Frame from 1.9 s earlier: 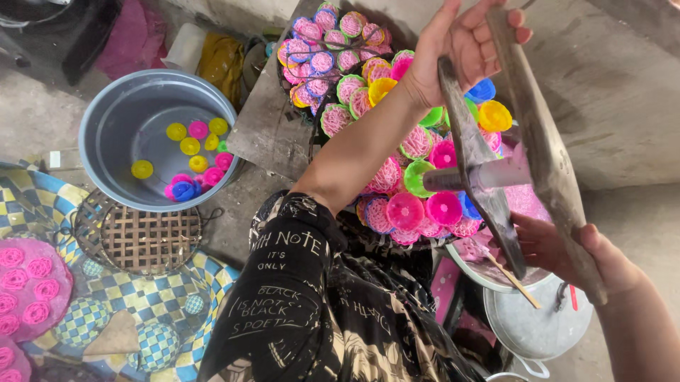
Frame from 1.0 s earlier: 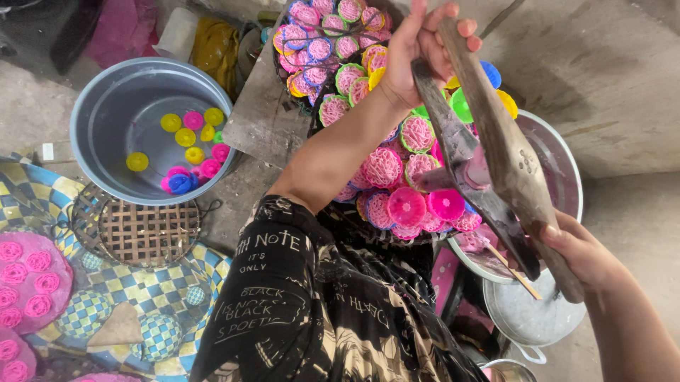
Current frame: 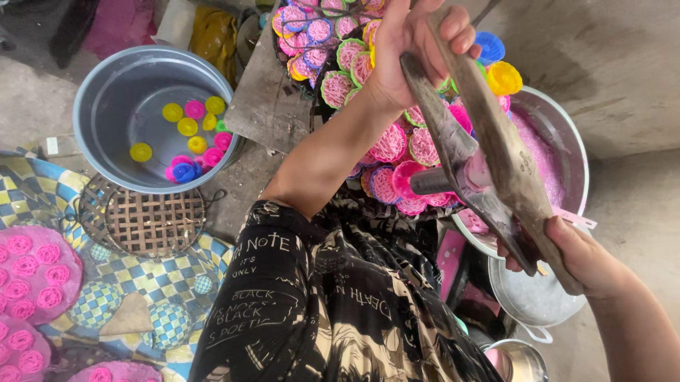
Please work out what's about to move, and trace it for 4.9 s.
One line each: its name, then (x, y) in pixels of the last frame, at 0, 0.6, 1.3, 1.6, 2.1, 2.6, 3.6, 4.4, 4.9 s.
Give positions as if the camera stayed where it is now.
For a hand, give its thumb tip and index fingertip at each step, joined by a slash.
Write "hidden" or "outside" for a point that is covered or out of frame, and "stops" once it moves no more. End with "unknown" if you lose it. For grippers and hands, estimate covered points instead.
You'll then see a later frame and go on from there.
wooden press handle with metal cylinder: (461, 173) (446, 163) (444, 176) (431, 158) (535, 154) (582, 211) (489, 246) (505, 170) (468, 161)
wooden press handle with white plunger: (513, 164) (487, 151) (476, 174) (459, 150) (571, 146) (607, 213) (614, 327) (555, 197) (536, 191)
wooden spatula: (531, 262) (531, 262) (531, 262) (531, 262) (531, 262) (531, 262) hidden (500, 255) (561, 253)
left hand: outside/(447, 8) outside (373, 7)/(420, 29) outside/(416, 1) (501, 164)/(542, 97) (520, 121)/(534, 51) (466, 253)/(468, 237) (512, 190)/(510, 155) (483, 179)/(479, 149)
right hand: (556, 220)/(507, 242) (529, 203)/(512, 221) (514, 225)/(500, 234) (491, 214)/(480, 205) (577, 217)/(535, 214) (579, 244)/(563, 248) (650, 287)/outside (491, 225)/(494, 217) (568, 261)/(562, 268)

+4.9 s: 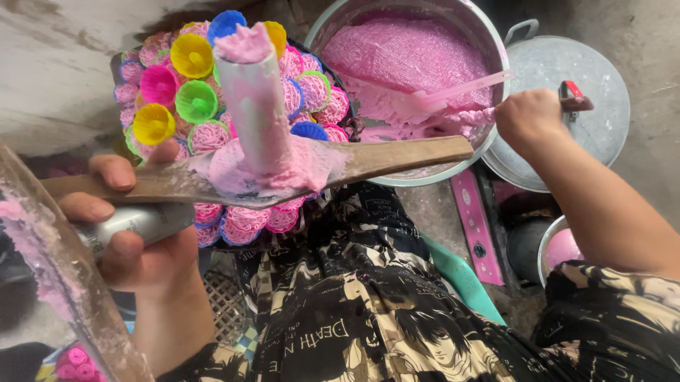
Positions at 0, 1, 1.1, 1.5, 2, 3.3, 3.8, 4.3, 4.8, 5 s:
wooden press handle with metal cylinder: (48, 265) (92, 240) (103, 233) (154, 193) (273, 153) (400, 57) (428, 80) (391, 59) (410, 86) (401, 84)
wooden press handle with white plunger: (266, 164) (295, 173) (297, 167) (327, 154) (356, 176) (413, 130) (413, 135) (401, 131) (397, 148) (391, 152)
wooden spatula: (505, 111) (493, 118) (481, 119) (457, 125) (505, 91) outside (565, 12) (635, 3) (544, 61) (516, 89)
left hand: (132, 237)/(107, 216) (190, 222)/(163, 217) (201, 221)/(172, 208) (247, 182)/(220, 165) (312, 171)/(303, 135) (392, 74)/(382, 52) (420, 96)/(408, 79) (388, 85)/(377, 67) (408, 105)/(392, 87) (386, 101)/(373, 87)
right hand: (512, 117)/(514, 127) (493, 115)/(496, 122) (482, 118)/(484, 122) (464, 134)/(469, 130) (519, 105)/(513, 96) outside (543, 28)/(586, 20) outside (489, 95)/(497, 72) (487, 109)/(479, 92)

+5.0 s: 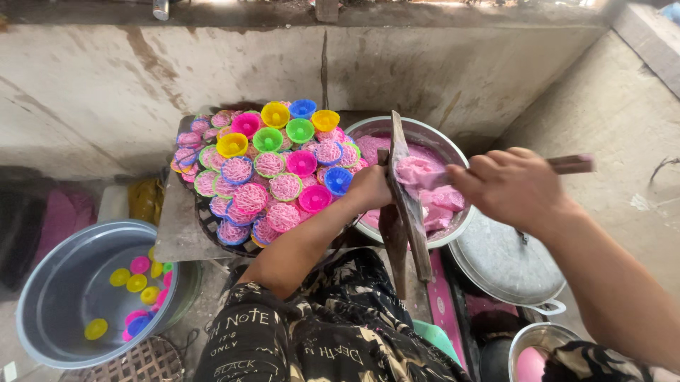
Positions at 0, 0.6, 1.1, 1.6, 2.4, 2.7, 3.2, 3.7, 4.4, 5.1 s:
wooden press handle with metal cylinder: (406, 183) (388, 173) (396, 183) (385, 161) (390, 168) (370, 165) (284, 141) (248, 138) (358, 199) (173, 172)
wooden press handle with white plunger: (392, 228) (399, 228) (390, 230) (396, 212) (392, 224) (387, 226) (348, 230) (332, 208) (377, 148) (296, 147)
wooden spatula: (478, 173) (508, 158) (463, 178) (434, 185) (439, 180) (450, 174) (445, 200) (412, 231) (424, 220) (410, 228)
left hand: (394, 191)/(386, 182) (386, 182)/(380, 175) (389, 191)/(385, 182) (384, 170)/(379, 160) (385, 177)/(380, 174) (372, 178)/(371, 166) (306, 171)/(312, 160) (270, 154)/(276, 145) (368, 198)/(360, 163) (246, 155)/(223, 150)
right hand: (463, 183)/(460, 175) (502, 172)/(506, 152) (442, 190)/(429, 181) (439, 195)/(442, 186) (440, 187)/(451, 176) (450, 186)/(454, 177) (451, 209)/(454, 197) (422, 243)/(423, 231) (431, 235)/(429, 229) (431, 193)/(421, 184)

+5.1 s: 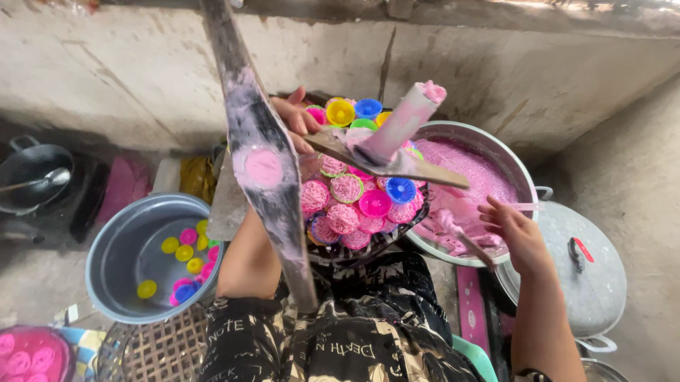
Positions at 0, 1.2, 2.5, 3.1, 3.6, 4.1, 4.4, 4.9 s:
wooden press handle with metal cylinder: (262, 168) (352, 175) (399, 149) (396, 142) (381, 148) (394, 147) (414, 175) (400, 189)
wooden press handle with white plunger: (380, 155) (386, 156) (437, 118) (424, 120) (407, 134) (429, 129) (446, 152) (424, 170)
left hand: (330, 158)/(310, 151) (353, 197)/(346, 182) (322, 45)/(356, 32) (312, 48)/(336, 42) (305, 56)/(326, 56) (326, 41)/(350, 55) (321, 57)/(359, 63) (304, 94)/(344, 78)
right hand: (498, 211)/(483, 198) (385, 216)/(397, 156) (484, 151)/(448, 173) (473, 159)/(454, 173) (449, 175)/(437, 163) (488, 172)/(455, 191) (511, 185)/(475, 205) (475, 193)/(472, 229)

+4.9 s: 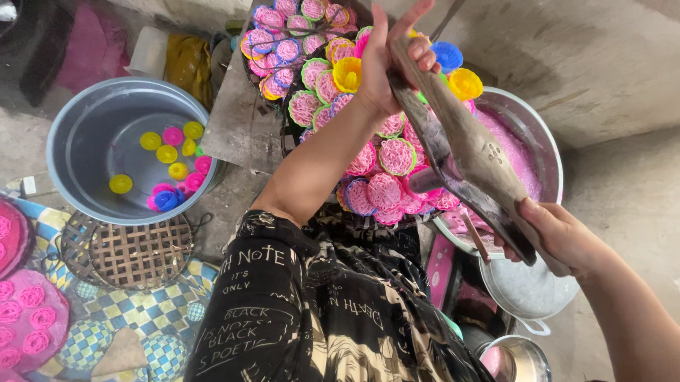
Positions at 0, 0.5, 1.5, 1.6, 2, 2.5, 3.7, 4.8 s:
wooden press handle with metal cylinder: (446, 170) (450, 178) (452, 164) (456, 153) (485, 185) (472, 274) (287, 174) (362, 190)
wooden press handle with white plunger: (483, 157) (485, 168) (464, 153) (480, 148) (520, 171) (554, 302) (416, 179) (485, 216)
wooden spatula: (474, 233) (474, 233) (474, 233) (474, 233) (474, 233) hidden (482, 239) (516, 246)
left hand: (372, 9)/(431, 1) (380, 23)/(433, 30) outside outside (478, 188)/(467, 181) (447, 266)/(450, 255) (311, 190)/(316, 164) (396, 206)/(392, 176)
right hand: (526, 199)/(502, 231) (530, 210)/(516, 235) (491, 214)/(486, 202) (502, 220)/(492, 210) (521, 201)/(544, 164) (508, 303)/(537, 291) (488, 244)/(482, 245) (512, 254)/(516, 259)

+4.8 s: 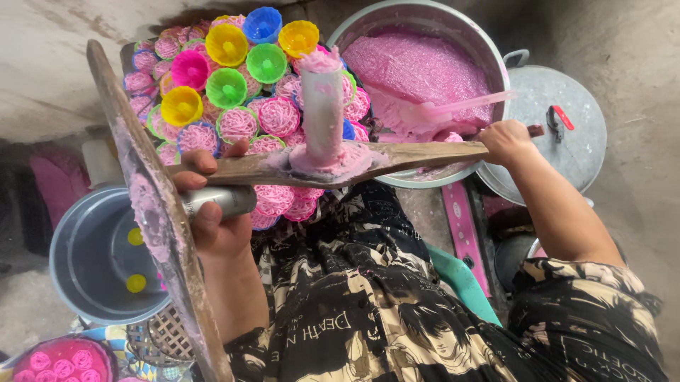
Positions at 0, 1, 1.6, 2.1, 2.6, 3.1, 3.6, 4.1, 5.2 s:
wooden press handle with metal cylinder: (159, 218) (381, 159) (372, 140) (385, 150) (380, 144) (389, 156) (368, 128) (384, 128) (311, 123)
wooden press handle with white plunger: (327, 159) (378, 185) (376, 178) (378, 195) (381, 182) (386, 199) (408, 171) (411, 171) (377, 181)
wooden spatula: (483, 136) (504, 87) (539, 105) (472, 125) (525, 108) (502, 125) (490, 114) (479, 133) (491, 110)
left hand: (214, 208)/(198, 184) (377, 168)/(374, 142) (362, 138)/(358, 126) (385, 158)/(375, 137) (373, 147)/(368, 130) (387, 161)/(380, 141) (374, 131)/(366, 104) (375, 131)/(371, 114) (340, 140)/(335, 119)
right hand: (484, 147)/(492, 148) (479, 127)/(471, 87) (531, 146)/(547, 97) (428, 169)/(420, 150) (513, 133)/(520, 109) (457, 166)/(437, 145) (499, 140)/(495, 125) (473, 159)/(487, 141) (490, 123)/(509, 110)

